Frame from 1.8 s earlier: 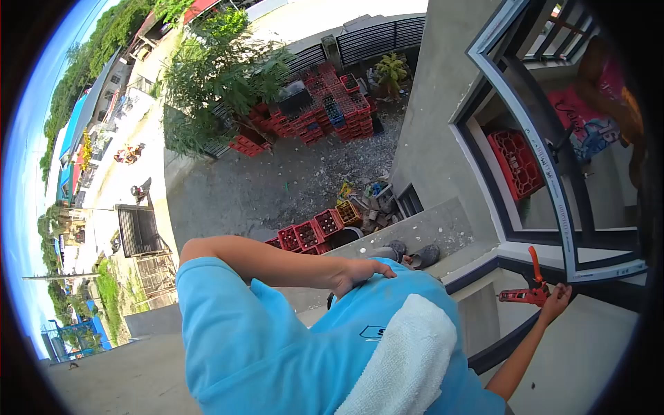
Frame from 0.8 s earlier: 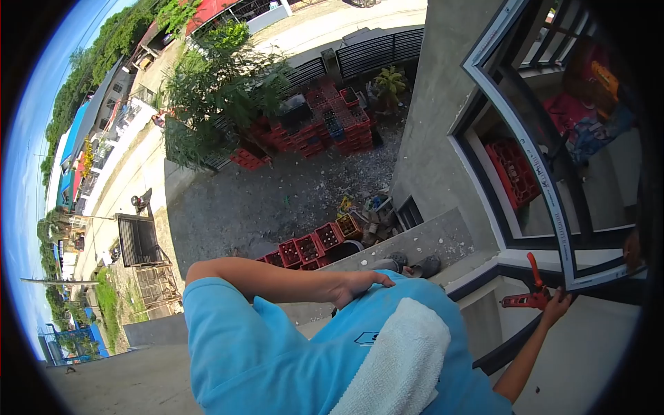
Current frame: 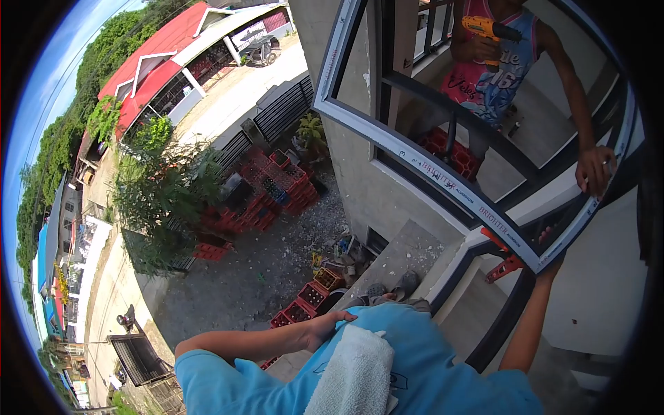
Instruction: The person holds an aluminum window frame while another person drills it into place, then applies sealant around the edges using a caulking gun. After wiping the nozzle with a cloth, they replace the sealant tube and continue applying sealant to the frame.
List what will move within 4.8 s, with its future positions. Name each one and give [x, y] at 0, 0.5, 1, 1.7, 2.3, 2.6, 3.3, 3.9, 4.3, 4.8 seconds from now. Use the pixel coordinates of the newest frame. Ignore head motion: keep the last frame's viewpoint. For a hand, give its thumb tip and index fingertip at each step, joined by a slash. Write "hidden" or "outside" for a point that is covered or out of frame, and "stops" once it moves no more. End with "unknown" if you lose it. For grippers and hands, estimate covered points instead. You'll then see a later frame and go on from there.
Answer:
aluminum window sash frame: [488, 104] [486, 102] [484, 109] [479, 115] [466, 148] [463, 145] [459, 176] [467, 197] [454, 207] [469, 211]
right hand: [560, 239]/[554, 226] [580, 240]/[560, 238] [569, 257]/[560, 251] [557, 250]/[540, 242] [529, 235]/[520, 216] [504, 233]/[502, 224] [505, 277]/[497, 245] [501, 282]/[496, 249] [502, 314]/[499, 282] [499, 331]/[500, 301]

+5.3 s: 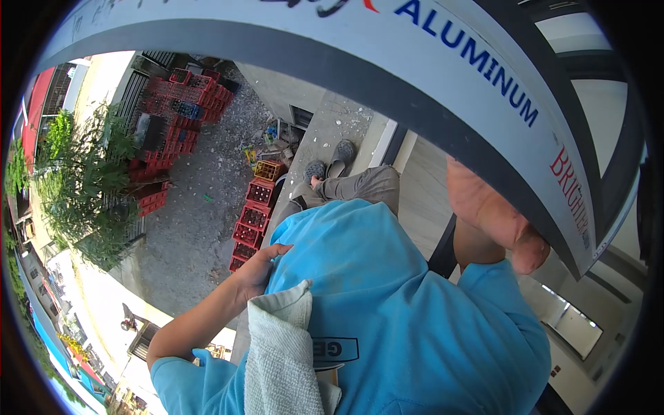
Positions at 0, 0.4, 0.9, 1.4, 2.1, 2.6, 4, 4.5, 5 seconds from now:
aluminum window sash frame: [425, 47] outside outside hidden hidden hidden hidden hidden hidden
left hand: [291, 247]/[300, 255] [274, 202]/[275, 198] [300, 213]/[300, 208] [297, 211]/[295, 205] [304, 209]/[301, 199] [312, 162]/[316, 123] unknown
right hand: [516, 264]/[537, 216] [513, 235]/[527, 147] [505, 252]/[522, 105] [498, 248]/[546, 99] [513, 251]/[553, 106] [471, 241]/[553, 113] [621, 112]/[610, 78] unknown

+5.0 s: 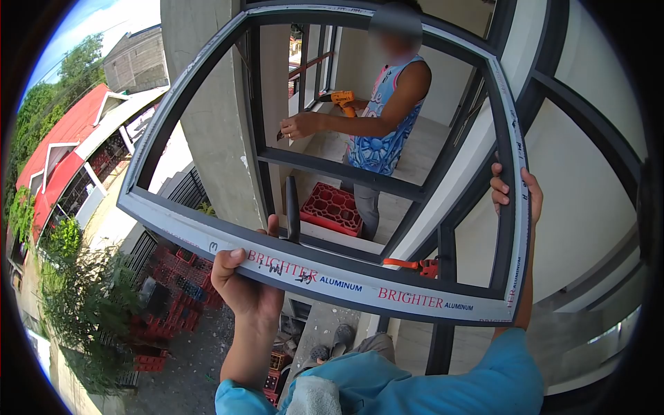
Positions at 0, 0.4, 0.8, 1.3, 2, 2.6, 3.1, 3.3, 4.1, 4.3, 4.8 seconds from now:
aluminum window sash frame: [342, 143] [342, 145] [338, 144] [322, 148] stops

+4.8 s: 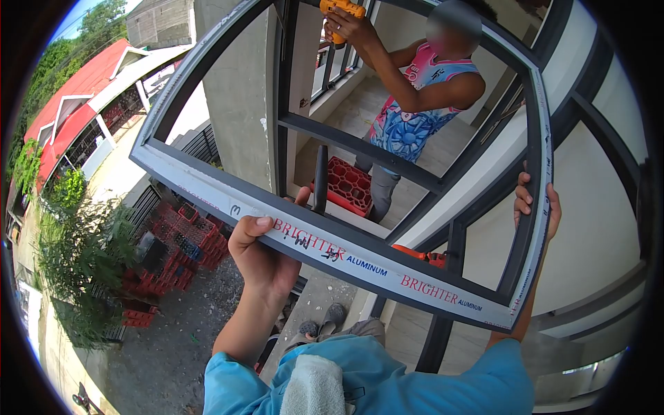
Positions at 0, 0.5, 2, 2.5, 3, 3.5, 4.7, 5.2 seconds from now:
aluminum window sash frame: [367, 121] [367, 123] [368, 126] [374, 124] [378, 126] [384, 168] [300, 153] [288, 155]
left hand: [267, 220]/[282, 203] [265, 224]/[282, 199] [269, 231]/[284, 202] [271, 237]/[286, 205] [271, 246]/[283, 212] [271, 332]/[264, 290] [236, 351]/[221, 321] [266, 332]/[250, 307]
right hand: [551, 184]/[528, 163] [552, 183]/[529, 164] [553, 188]/[526, 163] [552, 192]/[526, 163] [551, 201]/[525, 167] [557, 231]/[532, 183] [468, 187]/[438, 142] [440, 176]/[414, 148]

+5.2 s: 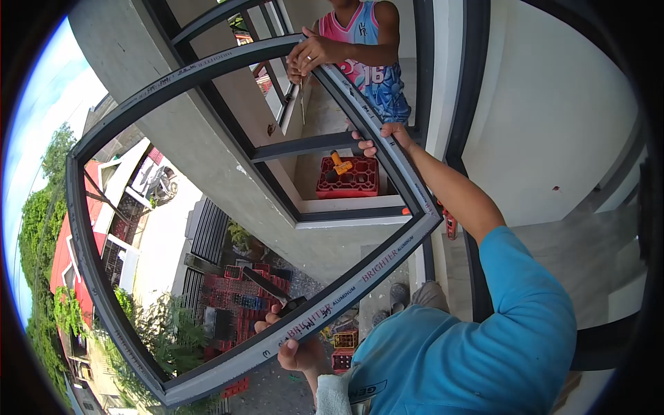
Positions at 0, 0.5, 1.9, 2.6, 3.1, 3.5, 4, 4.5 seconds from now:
aluminum window sash frame: [239, 202] [240, 209] [216, 258] [267, 261] [258, 243] [252, 230] [245, 216] [263, 210]
left hand: [288, 341]/[271, 327] [310, 331]/[286, 316] [48, 261]/[46, 250] [96, 188]/[93, 177] unknown
right hand: [388, 134]/[351, 124] [356, 73]/[353, 43] outside/[172, 380] [273, 381]/[230, 350] unknown

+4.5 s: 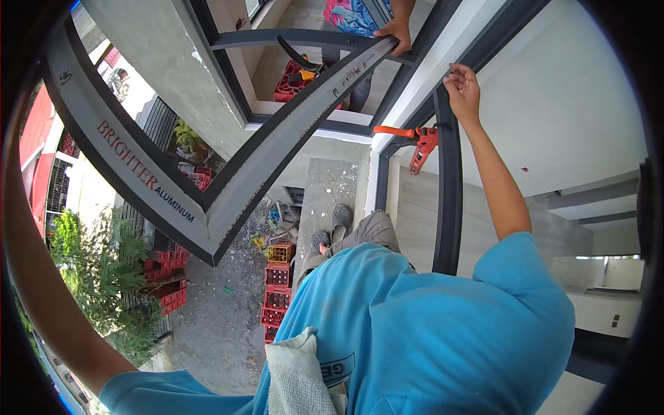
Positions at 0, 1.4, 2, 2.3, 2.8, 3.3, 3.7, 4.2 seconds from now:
aluminum window sash frame: [213, 99] outside outside outside outside outside hidden hidden
red caulking gun: [423, 145] [425, 143] [341, 119] [295, 114] [329, 85] [356, 13] hidden hidden
right hand: [444, 79]/[450, 65] [448, 110]/[463, 107] [461, 113]/[468, 110] [429, 114]/[434, 111] [342, 69]/[333, 51] outside unknown

